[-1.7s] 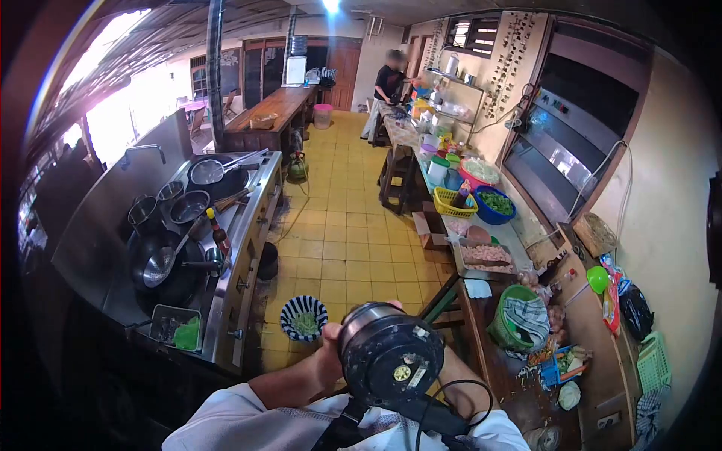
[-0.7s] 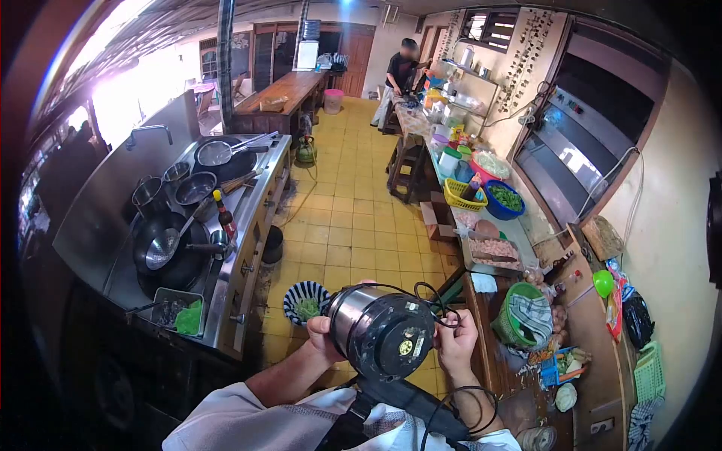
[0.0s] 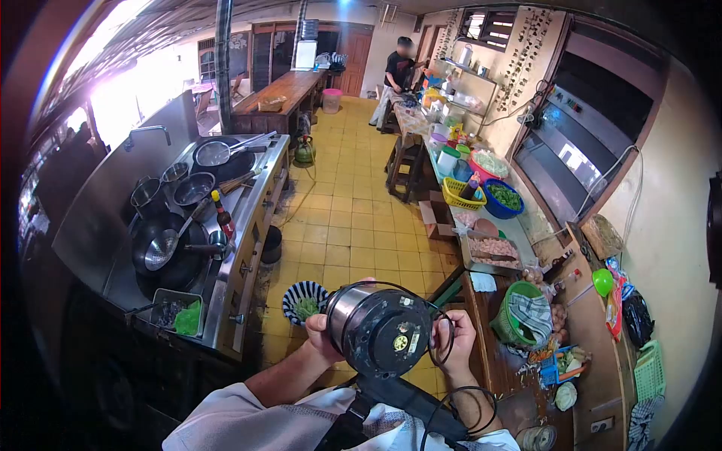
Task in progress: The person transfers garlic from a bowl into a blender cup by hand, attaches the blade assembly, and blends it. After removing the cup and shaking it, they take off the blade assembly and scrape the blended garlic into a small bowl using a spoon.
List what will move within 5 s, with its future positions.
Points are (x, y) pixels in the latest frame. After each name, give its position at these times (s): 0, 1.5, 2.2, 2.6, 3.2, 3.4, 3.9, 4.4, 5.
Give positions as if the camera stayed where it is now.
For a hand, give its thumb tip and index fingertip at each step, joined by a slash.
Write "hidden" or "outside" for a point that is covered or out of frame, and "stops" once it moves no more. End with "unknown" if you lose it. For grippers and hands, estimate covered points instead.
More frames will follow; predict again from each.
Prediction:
steel and black chopper motor with cord: (378, 328) (372, 323) (373, 325) (375, 323) (368, 309) (370, 308) (377, 284) (411, 273) (419, 203)
left hand: (324, 318)/(373, 281) (316, 312)/(371, 277) (317, 315)/(373, 279) (317, 310)/(373, 272) (310, 302)/(357, 277) (313, 302)/(359, 276) (323, 288)/(364, 260) (369, 288)/(396, 254) (389, 209)/(403, 188)
right hand: (441, 316)/(442, 317) (437, 315)/(439, 316) (436, 317)/(437, 318) (428, 324)/(428, 324) (421, 337)/(417, 337) (421, 339)/(416, 338) (420, 344)/(413, 347) (438, 348)/(436, 346) (453, 246)/(437, 255)

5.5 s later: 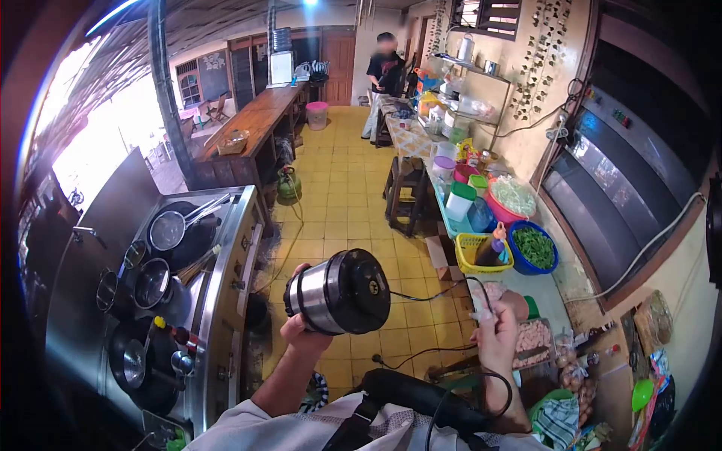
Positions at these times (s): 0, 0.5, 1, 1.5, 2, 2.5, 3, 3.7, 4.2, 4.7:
steel and black chopper motor with cord: (338, 292) (325, 174) (300, 121) (295, 86) (301, 76) (308, 67) (312, 66) (316, 66) (324, 67) (342, 67)
left hand: (297, 314)/(310, 264) (299, 181)/(299, 164) (285, 122)/(291, 109) (286, 89)/(287, 84) (300, 78)/(295, 75) (305, 64)/(302, 66) (308, 66)/(307, 66) (312, 66)/(312, 65) (320, 67)/(319, 66) (338, 66)/(335, 65)
right hand: (484, 310)/(483, 303) (412, 227)/(408, 226) (360, 157)/(359, 159) (348, 112)/(347, 115) (347, 92)/(345, 93) (344, 82)/(344, 83) (346, 79)/(346, 81) (349, 79)/(349, 81) (352, 76)/(352, 76) (349, 69)/(350, 68)

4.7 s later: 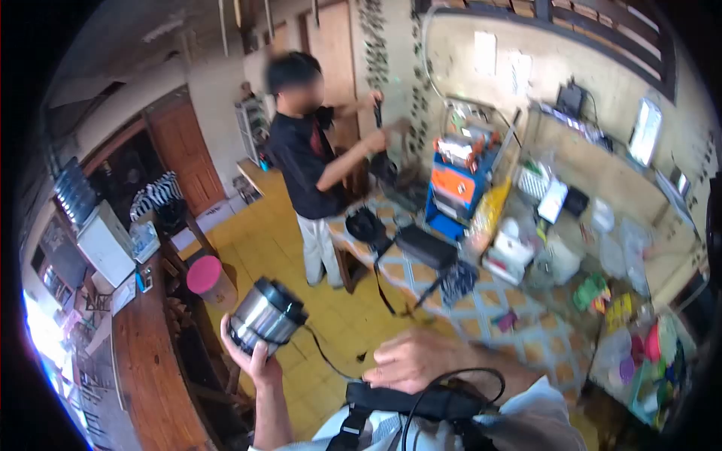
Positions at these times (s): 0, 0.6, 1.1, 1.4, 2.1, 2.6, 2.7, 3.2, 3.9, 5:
steel and black chopper motor with cord: (266, 318) (411, 445) outside hidden hidden hidden hidden hidden hidden hidden
left hand: (261, 345)/(228, 313) (367, 445)/(418, 385) outside/(586, 423) unknown
right hand: (378, 381)/(374, 375) (439, 386)/(437, 376) outside unknown

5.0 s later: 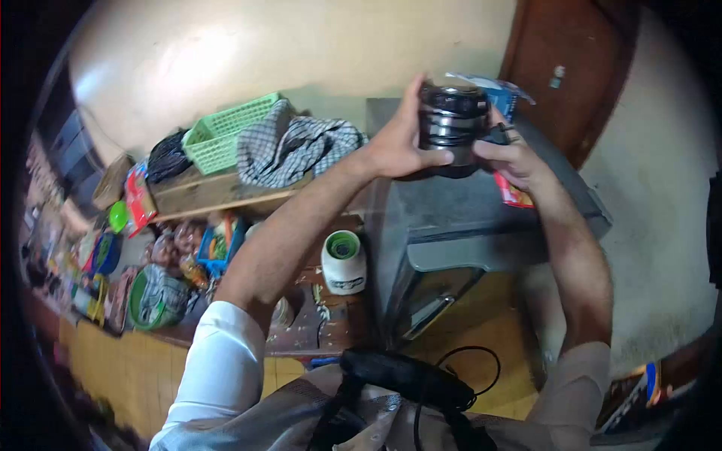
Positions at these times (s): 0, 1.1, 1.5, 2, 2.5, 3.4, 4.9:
left hand: (453, 157)/(425, 69) (238, 450)/(234, 443) (200, 442)/(202, 430) (155, 417)/(161, 409) (136, 382)/(144, 382) (153, 367)/(161, 366) (190, 406)/(194, 407)
right hand: (478, 145)/(469, 95) (272, 346)/(267, 326) (204, 399)/(204, 406) (171, 352)/(174, 352) unknown

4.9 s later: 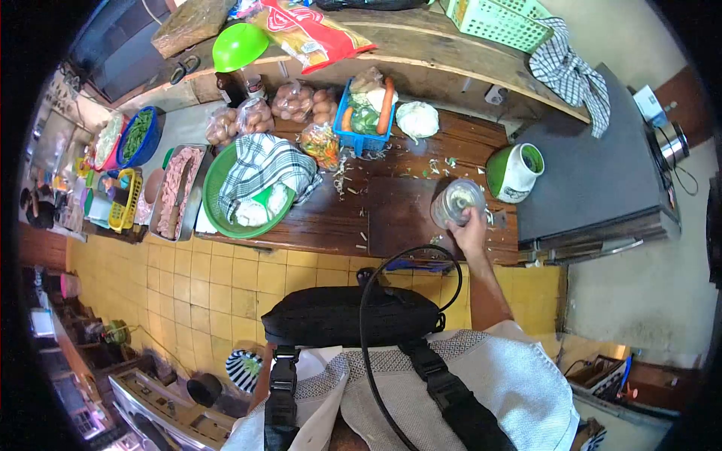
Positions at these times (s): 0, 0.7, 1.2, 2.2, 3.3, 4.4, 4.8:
clear chopper cup with garlic: (455, 206) (447, 194) (458, 203) stops
clear plastic chopper lid: (464, 200) (455, 184) (464, 195) stops
left hand: (275, 331)/(278, 331) (302, 342)/(304, 341) (298, 349)/(298, 348) (240, 370)/(241, 368) (156, 270)/(155, 265) (173, 182)/(177, 165) (181, 184)/(183, 164)
right hand: (448, 220)/(466, 211) (446, 206)/(460, 194) (451, 200)/(467, 189) (203, 267)/(208, 263) (218, 302)/(231, 302) (253, 298)/(261, 295) (265, 316)/(276, 318)

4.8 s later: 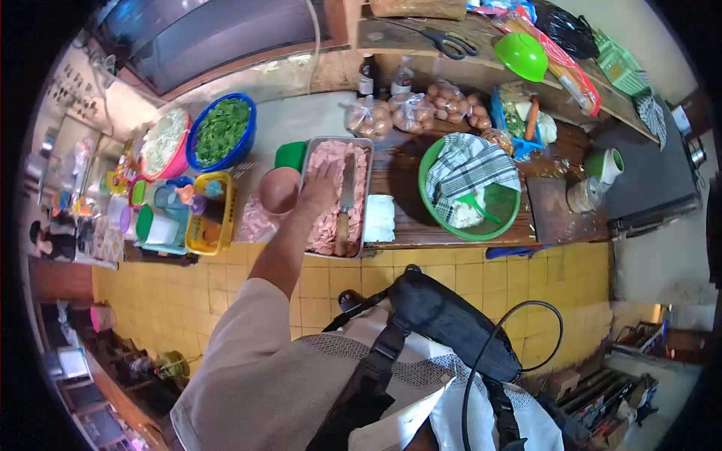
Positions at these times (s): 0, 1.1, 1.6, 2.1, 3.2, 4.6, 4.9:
small pink bowl: (280, 189) (267, 180) (449, 177) (545, 221) (536, 211) stops
left hand: (334, 186)/(333, 161) (266, 192)/(268, 193) (438, 173)/(436, 158) (539, 213)/(536, 202) (573, 221)/(570, 194) (580, 221)/(580, 205) (580, 220)/(581, 203)
right hand: (474, 315)/(478, 315) (515, 250)/(510, 250) (529, 251)/(524, 256) (595, 209)/(601, 205) (612, 187)/(599, 182) (582, 179)/(583, 179) (585, 176)/(585, 182)

